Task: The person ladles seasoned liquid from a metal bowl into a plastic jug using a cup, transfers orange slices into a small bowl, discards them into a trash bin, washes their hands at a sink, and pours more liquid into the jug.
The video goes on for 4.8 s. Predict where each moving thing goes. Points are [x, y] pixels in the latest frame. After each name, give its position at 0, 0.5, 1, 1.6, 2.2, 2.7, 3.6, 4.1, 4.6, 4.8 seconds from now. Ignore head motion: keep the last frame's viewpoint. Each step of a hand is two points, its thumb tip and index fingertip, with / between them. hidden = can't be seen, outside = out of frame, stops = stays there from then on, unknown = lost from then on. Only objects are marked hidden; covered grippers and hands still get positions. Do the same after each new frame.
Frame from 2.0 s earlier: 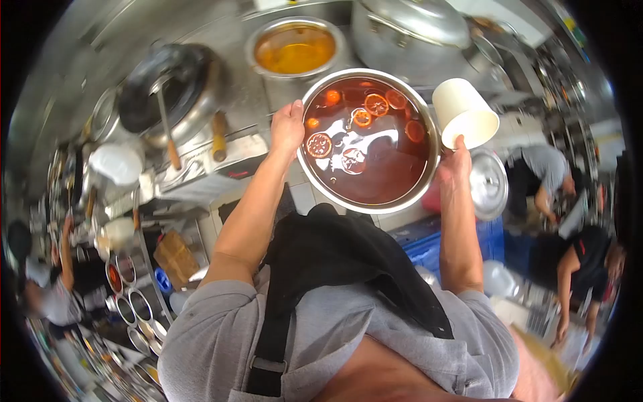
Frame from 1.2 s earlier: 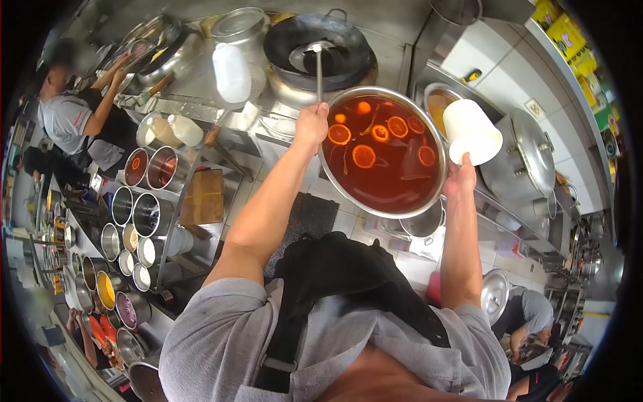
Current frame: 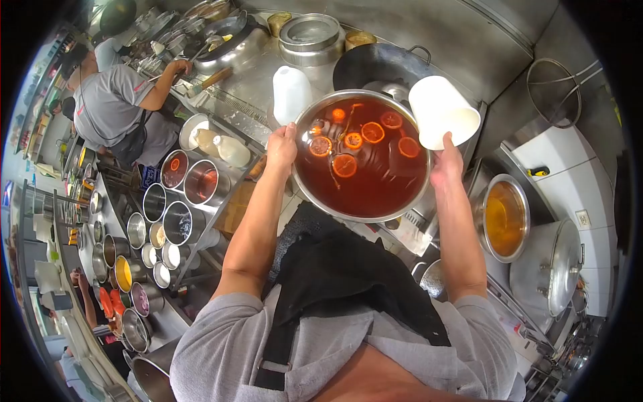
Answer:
large metal bowl of red liquid with orange slices: [362, 155] [283, 119] [214, 87] [243, 63] [265, 81] [265, 85] [260, 81] stops
white paper cup: [443, 114] [348, 54] [253, 30] [266, 27] [281, 50] [283, 35] [301, 154] [365, 196] [425, 299] [464, 298]
left hand: [291, 123]/[299, 128] [213, 97]/[222, 103] [164, 85]/[172, 89] [204, 69]/[209, 74] [230, 83]/[234, 87] [228, 88]/[233, 94] [304, 132]/[311, 113] [352, 158]/[369, 150] [444, 220]/[460, 218] [436, 223]/[459, 217]
right hand: [448, 133]/[438, 132] [354, 70]/[351, 77] [260, 35]/[260, 42] [277, 27]/[275, 34] [292, 49]/[291, 56] [293, 35]/[296, 41] [321, 156]/[325, 166] [380, 209]/[384, 209] [430, 312]/[424, 310] [462, 312]/[455, 310]

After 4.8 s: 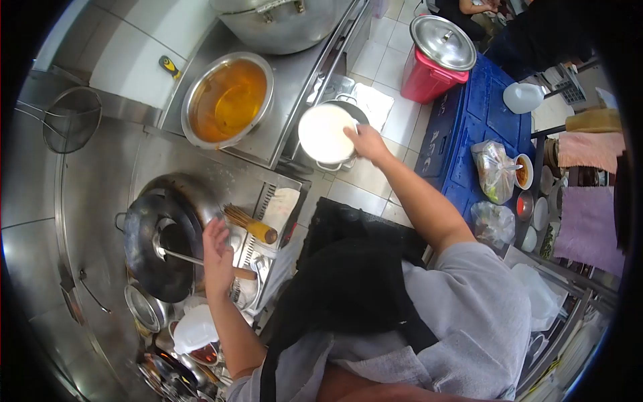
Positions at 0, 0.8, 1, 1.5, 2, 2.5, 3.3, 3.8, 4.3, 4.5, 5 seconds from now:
white paper cup: [328, 133] [226, 265] [203, 306] [212, 358] [196, 383] [148, 366] [167, 355] [155, 342] [167, 355] [171, 359] [180, 359]
left hand: [227, 250]/[213, 220] [241, 299]/[192, 274] [233, 316]/[188, 314] [224, 370]/[206, 368] [202, 397]/[189, 389] [171, 396]/outside [238, 369]/[233, 369] [288, 384]/[288, 383] [407, 350]/[409, 347] [394, 359]/[396, 356] [393, 354]/[397, 352]
right hand: [346, 130]/[347, 137] [231, 242]/[232, 236] [209, 280]/[204, 266] [198, 338]/[207, 335] [180, 367]/[190, 363] [143, 360]/[138, 351] [165, 353]/[155, 349] [151, 344]/[144, 332] [170, 353]/[158, 354] [174, 356]/[164, 360] [183, 355]/[176, 361]

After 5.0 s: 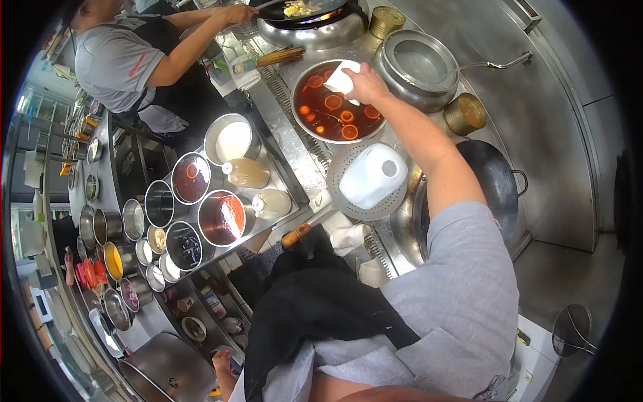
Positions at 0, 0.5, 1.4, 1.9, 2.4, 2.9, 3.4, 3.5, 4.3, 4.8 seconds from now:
white paper cup: [344, 80] [357, 82] [356, 88] [358, 91] [375, 76] [373, 75] [358, 54] [354, 51] [350, 36] [351, 27]
white plastic jug: [373, 176] [373, 176] [373, 176] [373, 176] [374, 175] [342, 158] [293, 129] [293, 127] [298, 124] [301, 124]
left hand: [229, 350]/[227, 348] [228, 348]/[227, 348] [229, 356]/[228, 354] [261, 277]/[259, 274] [379, 192]/[368, 178] [343, 165]/[331, 153] [298, 121]/[281, 114] [298, 117]/[280, 109] [303, 110]/[283, 101] [305, 113]/[283, 102]
right hand: [348, 98]/[345, 69] [353, 89]/[365, 66] [352, 87]/[367, 77] [378, 87]/[375, 88] [402, 73]/[392, 75] [401, 61]/[387, 66] [388, 30]/[375, 41] [383, 24]/[372, 37] [364, 3]/[361, 18] outside/[362, 11]

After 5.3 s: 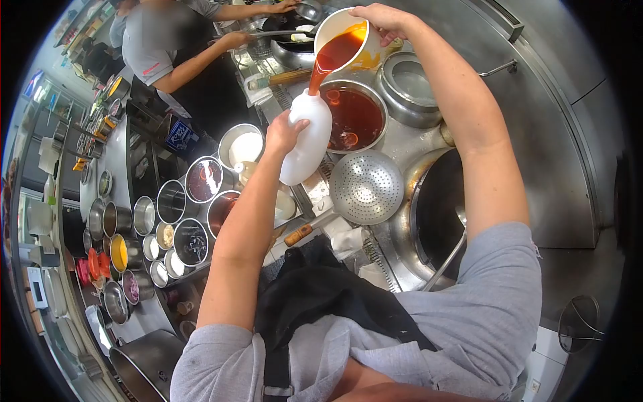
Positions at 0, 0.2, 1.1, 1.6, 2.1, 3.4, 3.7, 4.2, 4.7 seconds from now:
white paper cup: [347, 41] [347, 39] [351, 39] [344, 43] [339, 45] [365, 81] [364, 103] [366, 101] [362, 110]
white plastic jug: [306, 137] [307, 137] [313, 135] [314, 136] [315, 135] [304, 141] [297, 145] [296, 148] [292, 148]
left hand: [309, 123]/[292, 114] [309, 123]/[293, 115] [315, 121]/[303, 116] [316, 121]/[304, 116] [320, 119]/[306, 113] [302, 126]/[295, 120] [297, 132]/[291, 130] stops
right hand: [350, 11]/[356, 26] [349, 9]/[360, 22] [343, 11]/[352, 21] [334, 17]/[345, 26] [326, 20]/[341, 25] [380, 64]/[378, 70] [361, 101]/[380, 90] [356, 111]/[370, 95] [362, 109]/[374, 100]

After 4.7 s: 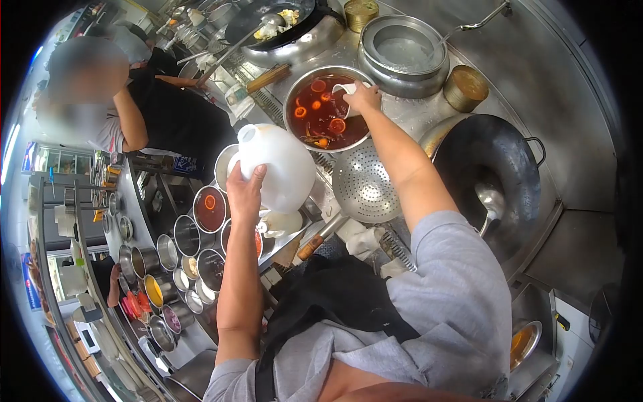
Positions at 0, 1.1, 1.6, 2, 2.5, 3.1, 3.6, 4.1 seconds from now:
white paper cup: [348, 98] [312, 55] [298, 53] [301, 43] [313, 41] [312, 37] [310, 41] [305, 45]
white plastic jug: [277, 167] [292, 151] [291, 156] [294, 152] [302, 148] [305, 150] stops
left hand: [266, 162]/[260, 161] [288, 137]/[279, 133] [288, 140]/[277, 135] [289, 139]/[279, 137] [298, 133]/[286, 131] [300, 137]/[289, 132] [304, 138]/[294, 133] [304, 139]/[294, 135]
right hand: [347, 97]/[359, 83] [315, 19]/[319, 36] [284, 19]/[295, 31] [289, 10]/[300, 23] [294, 9]/[307, 20] [291, 3]/[303, 13] [283, 10]/[300, 16] [277, 17]/[297, 21]

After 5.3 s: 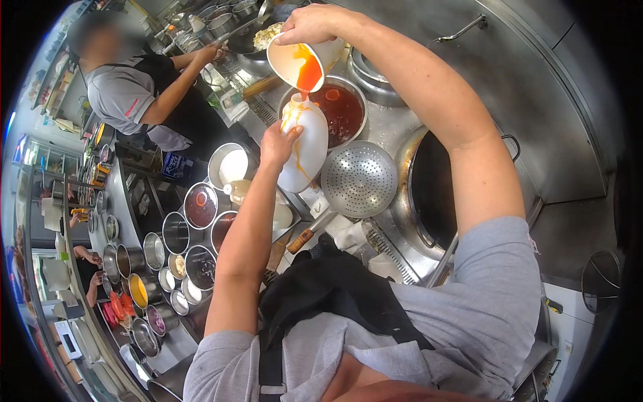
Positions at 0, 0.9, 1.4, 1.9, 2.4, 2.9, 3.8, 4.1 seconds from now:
white paper cup: [302, 61] [320, 59] [331, 118] [333, 118] [334, 120] [333, 110] [359, 180] [366, 189]
white plastic jug: [301, 143] [293, 143] [283, 141] [283, 142] [281, 143] [286, 146] [306, 141] [313, 141]
left hand: [301, 129]/[292, 126] [288, 131]/[282, 129] [277, 130]/[271, 128] [277, 132]/[271, 132] [276, 133]/[270, 133] [281, 137]/[274, 137] [302, 124]/[298, 119] [313, 120]/[310, 114]
right hand: [280, 42]/[291, 39] [328, 40]/[327, 47] [321, 109]/[337, 102] [323, 112]/[337, 106] [324, 116]/[337, 106] [325, 117]/[330, 100] [374, 177]/[385, 183] [382, 210]/[396, 206]

